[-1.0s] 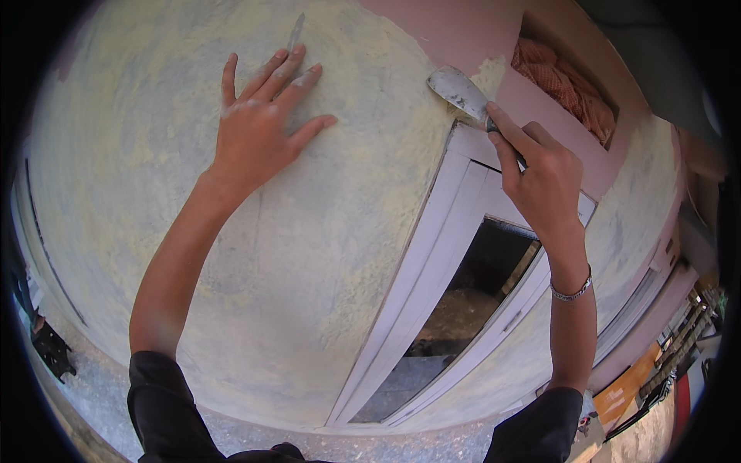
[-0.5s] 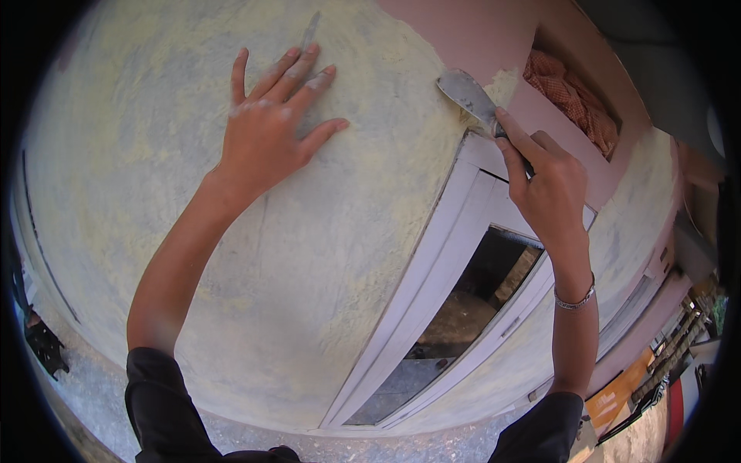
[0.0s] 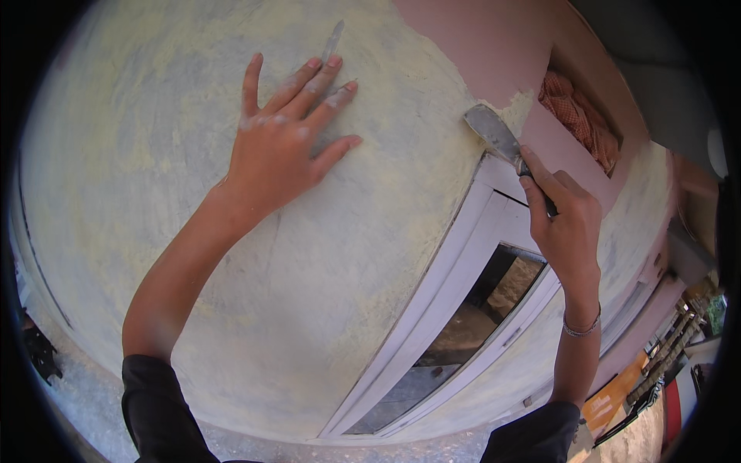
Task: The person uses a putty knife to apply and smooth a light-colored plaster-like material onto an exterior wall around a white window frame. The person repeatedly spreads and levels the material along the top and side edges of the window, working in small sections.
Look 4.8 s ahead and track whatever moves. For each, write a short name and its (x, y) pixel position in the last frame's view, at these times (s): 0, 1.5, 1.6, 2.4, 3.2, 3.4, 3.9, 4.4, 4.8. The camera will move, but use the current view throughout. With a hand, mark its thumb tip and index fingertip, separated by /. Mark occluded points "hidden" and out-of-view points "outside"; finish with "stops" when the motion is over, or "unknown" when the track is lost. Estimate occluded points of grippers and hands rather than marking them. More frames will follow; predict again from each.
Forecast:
metal putty knife with black handle: (506, 147) (506, 140) (503, 133) (504, 135) (496, 115) (489, 96) (483, 88) (474, 79) (471, 81)
left hand: (349, 137)/(352, 90) (347, 135)/(356, 91) (348, 137)/(357, 93) (340, 136)/(353, 94) (337, 141)/(350, 103) (335, 141)/(350, 104) (306, 130)/(329, 103) (271, 135)/(291, 115) (271, 139)/(288, 119)
right hand: (525, 174)/(519, 145) (531, 167)/(525, 134) (531, 168)/(524, 135) (528, 165)/(522, 134) (517, 146)/(510, 114) (520, 140)/(511, 107) (511, 118)/(499, 83) (501, 112)/(489, 80) (495, 103)/(484, 73)

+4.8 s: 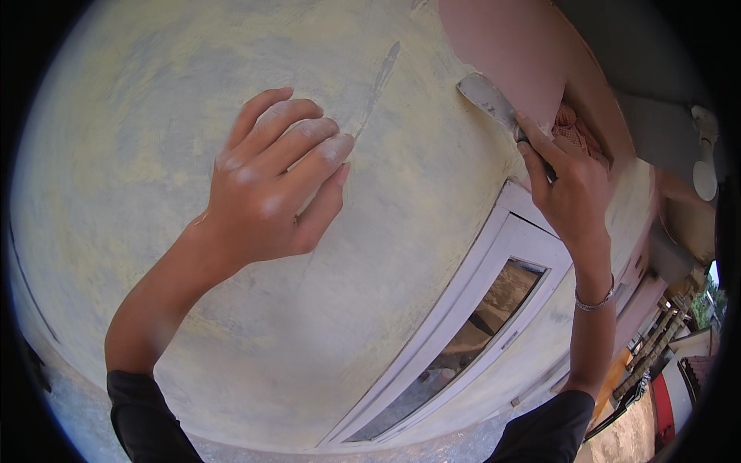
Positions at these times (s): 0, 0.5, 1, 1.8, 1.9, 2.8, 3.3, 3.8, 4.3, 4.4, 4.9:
metal putty knife with black handle: (505, 117) (499, 112) (493, 112) (476, 77) (480, 83) (461, 38) (456, 32) (463, 26) (464, 8) (462, 14) (466, 1)
left hand: (324, 160)/(348, 142) (344, 167)/(362, 151) (345, 189)/(362, 174) (309, 174)/(322, 156) (297, 170)/(309, 149) (274, 178)/(294, 136) (284, 190)/(299, 152) (280, 197)/(296, 152) (269, 193)/(282, 151) (268, 195)/(283, 153) (263, 201)/(278, 164)
right hand: (524, 139)/(518, 111) (522, 144)/(517, 112) (512, 135)/(506, 104) (495, 104)/(492, 78) (496, 106)/(495, 83) (473, 55)/(483, 50) (464, 48)/(475, 54) (469, 35)/(480, 42) (467, 28)/(476, 41) (469, 28)/(479, 43) (477, 17)/(487, 21)

